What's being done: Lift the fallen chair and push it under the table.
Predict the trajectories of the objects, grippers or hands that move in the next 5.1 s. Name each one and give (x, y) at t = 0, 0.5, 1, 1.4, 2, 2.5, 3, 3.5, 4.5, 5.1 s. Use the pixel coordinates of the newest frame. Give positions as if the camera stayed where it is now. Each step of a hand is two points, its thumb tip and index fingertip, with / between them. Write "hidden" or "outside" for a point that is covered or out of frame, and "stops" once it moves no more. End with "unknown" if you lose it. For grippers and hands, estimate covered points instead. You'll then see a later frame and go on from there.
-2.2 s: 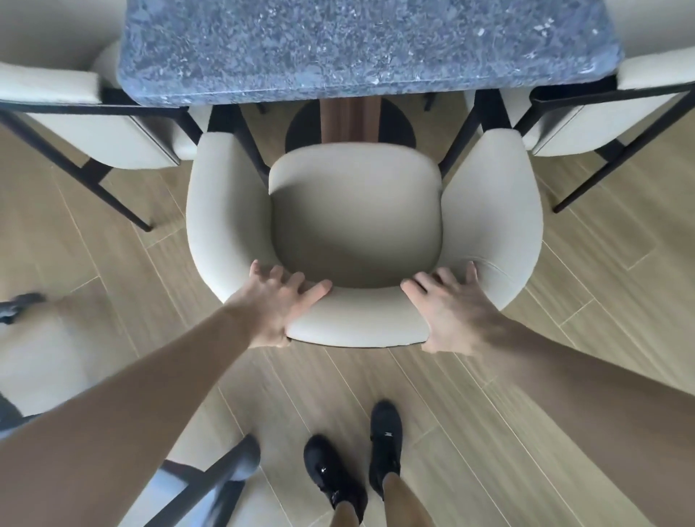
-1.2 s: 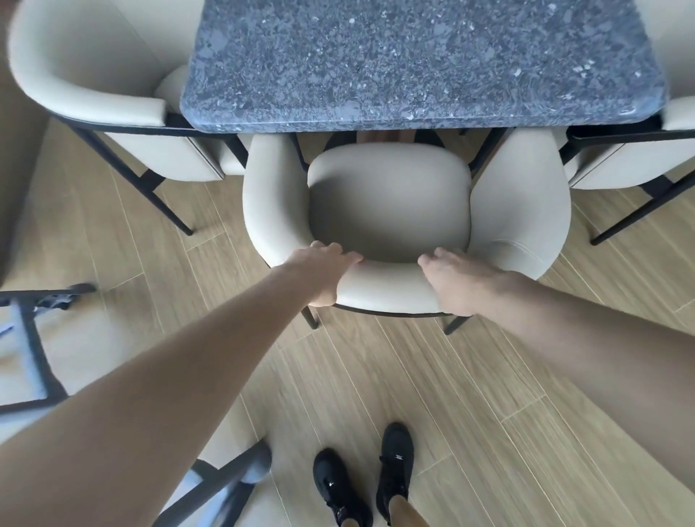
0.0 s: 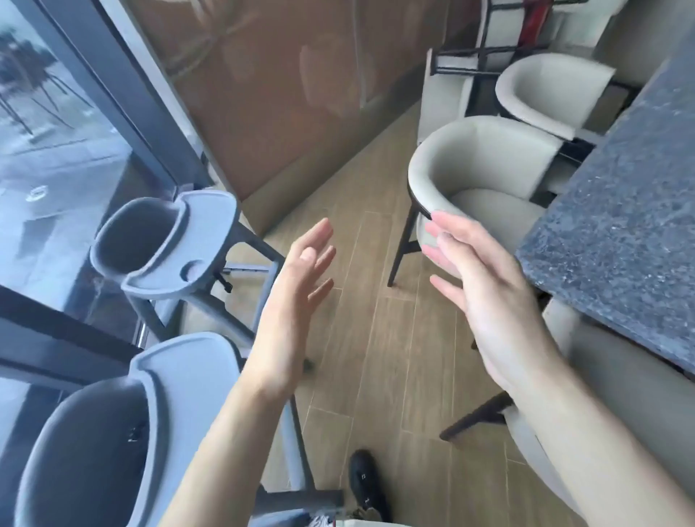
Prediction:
left hand: (315, 254)/(333, 222) (263, 114)/(277, 104) (288, 14)/(295, 12) (287, 0)/outside outside outside outside outside outside outside
right hand: (440, 236)/(429, 213) (328, 114)/(322, 105) (332, 45)/(329, 29) (315, 16)/(313, 8) outside outside outside outside outside outside

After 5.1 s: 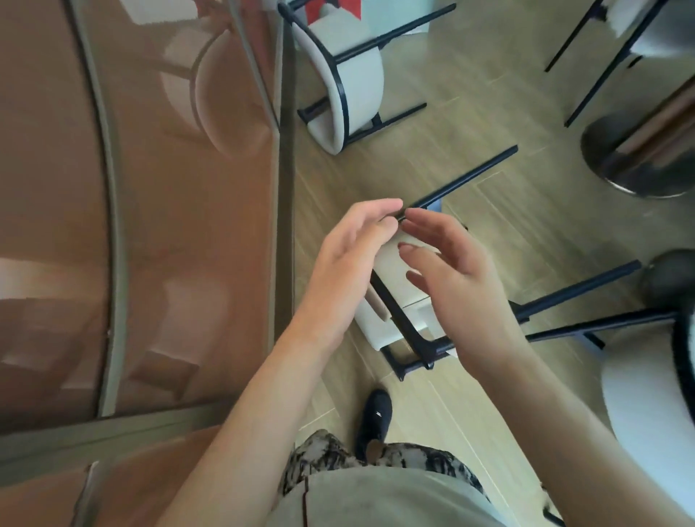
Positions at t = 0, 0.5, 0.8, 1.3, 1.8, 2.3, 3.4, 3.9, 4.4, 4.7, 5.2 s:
cream armchair with black legs: (399, 283) (399, 283) (399, 283) (399, 283) (399, 283) (399, 283) (427, 281) (411, 288) (438, 266) (451, 260) (464, 248)
left hand: (391, 220)/(413, 200) (438, 193)/(457, 187) (442, 160)/(463, 160) (415, 186)/(431, 192) (391, 244)/(399, 248) (365, 304)/(386, 284) (358, 280)/(377, 271) unknown
right hand: (409, 248)/(403, 211) (445, 215)/(448, 182) (437, 189)/(446, 163) (431, 232)/(443, 218) (410, 286)/(418, 276) (395, 312)/(406, 299) (389, 320)/(391, 301) (443, 294)/(458, 263) unknown

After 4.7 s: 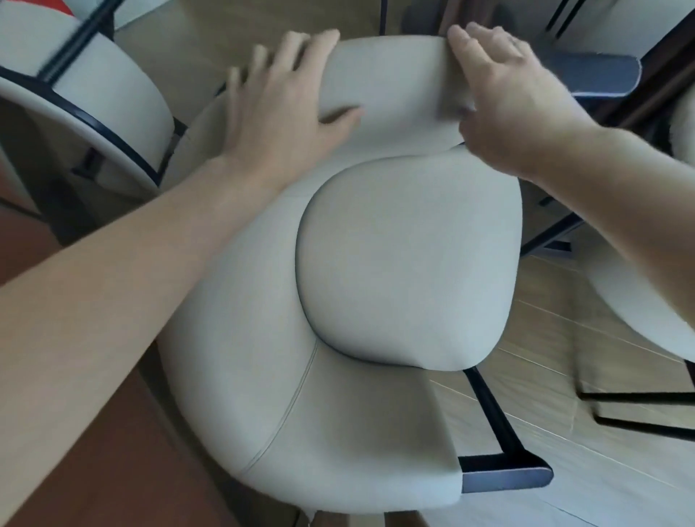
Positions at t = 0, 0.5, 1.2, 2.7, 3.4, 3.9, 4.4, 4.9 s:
cream armchair with black legs: (375, 272) (382, 237) (359, 196) (392, 70) (500, 13) outside outside outside
left hand: (352, 113)/(327, 33) (286, 139)/(297, 48) (323, 262)/(311, 267) (375, 197)/(374, 148) (557, 119)/(534, 85) (392, 72)/(421, 54) (393, 68)/(420, 55) (396, 64)/(423, 51)
right hand: (478, 114)/(467, 22) (327, 424)/(327, 363) (364, 339)/(353, 279) (447, 209)/(430, 153) (605, 88)/(582, 62) (592, 98)/(570, 61) (585, 76)/(564, 62) (453, 56)/(454, 55)

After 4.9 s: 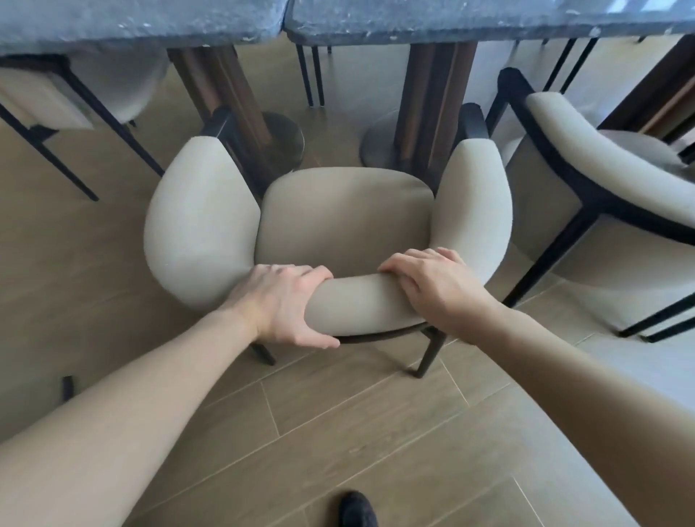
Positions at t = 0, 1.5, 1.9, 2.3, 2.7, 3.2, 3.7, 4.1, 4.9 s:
cream armchair with black legs: (342, 228) (338, 224) (346, 224) (355, 187) (366, 175) (364, 194) (361, 199) (358, 195) (373, 201)
right hand: (393, 283)/(379, 271) (377, 313)/(389, 252) (409, 310)/(420, 257) (405, 250)/(418, 198) (421, 234)/(432, 180) (423, 265)/(431, 211) (416, 274)/(421, 215) (419, 272)/(423, 211) (382, 271)/(385, 216)

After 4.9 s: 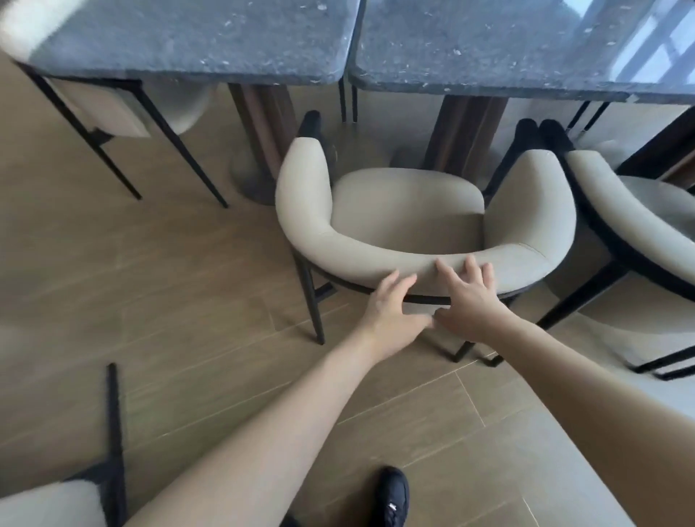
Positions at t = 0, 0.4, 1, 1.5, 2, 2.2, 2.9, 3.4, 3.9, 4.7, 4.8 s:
cream armchair with black legs: (54, 505) (54, 505) (54, 505) (54, 505) (54, 505) (54, 505) (54, 505) (54, 505) (54, 505) outside outside
left hand: (430, 321)/(418, 270) (229, 332)/(227, 280) unknown
right hand: (437, 309)/(439, 260) (281, 294)/(264, 257) unknown

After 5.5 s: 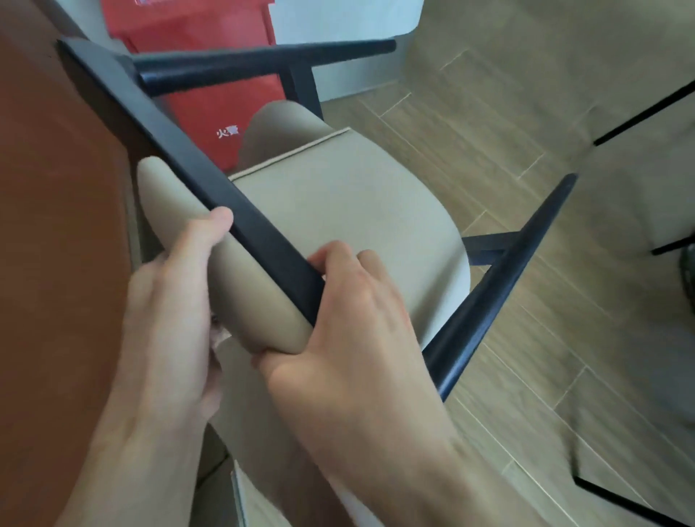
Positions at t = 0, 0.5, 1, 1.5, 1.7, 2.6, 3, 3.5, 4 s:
cream armchair with black legs: (337, 244) (462, 217) (565, 232) (676, 269) (694, 260) outside outside outside outside
left hand: (203, 204)/(230, 228) (529, 116)/(495, 144) outside outside outside outside outside outside outside
right hand: (259, 340)/(294, 275) (516, 225)/(565, 193) outside outside outside outside outside outside outside

